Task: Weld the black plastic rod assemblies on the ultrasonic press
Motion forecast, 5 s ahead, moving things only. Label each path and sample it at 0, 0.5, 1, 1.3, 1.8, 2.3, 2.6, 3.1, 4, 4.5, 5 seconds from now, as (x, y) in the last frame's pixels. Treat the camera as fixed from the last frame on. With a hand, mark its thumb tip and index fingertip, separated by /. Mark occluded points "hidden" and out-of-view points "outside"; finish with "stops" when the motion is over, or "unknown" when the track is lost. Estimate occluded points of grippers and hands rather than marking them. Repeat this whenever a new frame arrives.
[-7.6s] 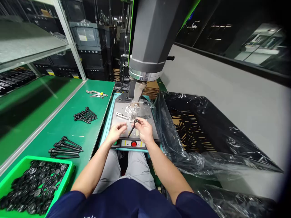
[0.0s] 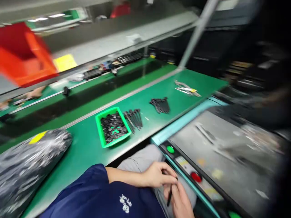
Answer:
black plastic rod assembly: (170, 195) (231, 177) outside outside outside (281, 145) (274, 145) (263, 148) stops
clear plastic film: (255, 142) (255, 142) outside outside outside (283, 152) (284, 153) (269, 154) (271, 150) stops
left hand: (181, 185)/(177, 179) (231, 134)/(224, 134) (282, 143)/(261, 138) (283, 143)/(261, 135) (288, 131)/(277, 126) (287, 130)/(275, 124) (281, 130)/(268, 124) (272, 141)/(257, 128) (188, 138)/(185, 132) (173, 146)/(173, 135) (173, 144)/(173, 134)

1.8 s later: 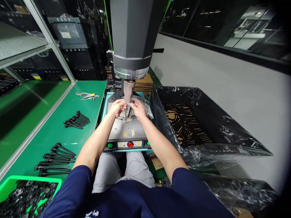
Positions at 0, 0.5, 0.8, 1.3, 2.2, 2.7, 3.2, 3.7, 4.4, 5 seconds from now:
clear plastic film: (139, 107) (136, 107) (136, 107) (135, 111) (133, 109) (133, 109) (133, 109) (133, 109) (134, 111) (137, 108)
left hand: (127, 101)/(124, 101) (127, 101)/(124, 100) (126, 102)/(123, 101) (128, 108)/(123, 105) (109, 133)/(106, 130) (110, 145)/(104, 138) (108, 144)/(103, 137) (116, 123)/(115, 120) (125, 107)/(123, 109) (123, 101)/(122, 102)
right hand: (130, 103)/(131, 100) (126, 104)/(126, 101) (127, 104)/(126, 103) (131, 111)/(131, 107) (152, 141)/(153, 138) (150, 143)/(155, 138) (151, 145)/(155, 140) (151, 142)/(152, 138) (130, 113)/(129, 109) (128, 104)/(128, 102)

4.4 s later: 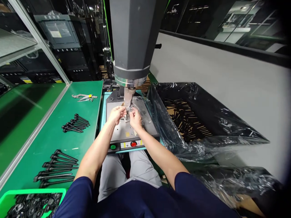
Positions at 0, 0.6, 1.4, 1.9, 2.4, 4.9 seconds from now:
black plastic rod assembly: (127, 116) (128, 110) (129, 131) (116, 134) (71, 132) hidden
left hand: (126, 107)/(124, 109) (124, 100)/(123, 102) (122, 115)/(120, 116) (118, 143)/(116, 141) (81, 128)/(81, 130) (112, 180)/(114, 171)
right hand: (131, 113)/(130, 108) (128, 103)/(128, 101) (129, 129)/(127, 126) (118, 128)/(118, 123) (124, 144)/(123, 136) unknown

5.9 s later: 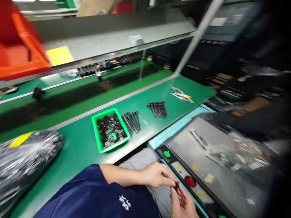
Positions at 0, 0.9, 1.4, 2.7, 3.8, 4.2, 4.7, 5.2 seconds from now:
black plastic rod assembly: (177, 188) (200, 170) outside (267, 152) (257, 154) stops
clear plastic film: (243, 154) (243, 154) (278, 163) (260, 150) (256, 153) (261, 156) (260, 159) (270, 161)
left hand: (178, 186)/(178, 182) (238, 144)/(229, 134) (272, 131)/(263, 125) (256, 131)/(249, 123) (253, 133)/(242, 127) (257, 135)/(245, 130) (251, 133)/(238, 131) (179, 140)/(176, 131)

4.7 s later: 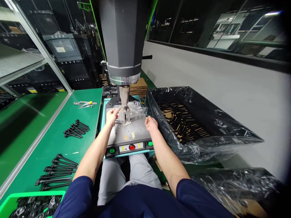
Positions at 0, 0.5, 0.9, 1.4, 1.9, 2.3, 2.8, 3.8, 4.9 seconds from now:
black plastic rod assembly: (126, 116) (126, 116) (126, 116) (126, 116) (126, 116) (126, 116) (125, 112) (129, 132) (74, 159)
clear plastic film: (133, 112) (135, 111) (135, 111) (135, 111) (135, 111) (135, 111) (134, 111) (130, 113) (123, 120)
left hand: (119, 108)/(117, 110) (108, 140)/(102, 136) (111, 148)/(105, 140) (106, 145)/(101, 139) (115, 114)/(115, 116) (116, 108)/(117, 111) (119, 106)/(117, 108) (118, 120)/(116, 120) (105, 172)/(105, 167)
right hand: (148, 115)/(149, 117) (154, 141)/(157, 136) (152, 143)/(156, 138) (157, 143)/(160, 140) (129, 132)/(127, 129) (129, 119)/(129, 116) (128, 112)/(128, 107) (132, 125)/(132, 123) (87, 163)/(87, 164)

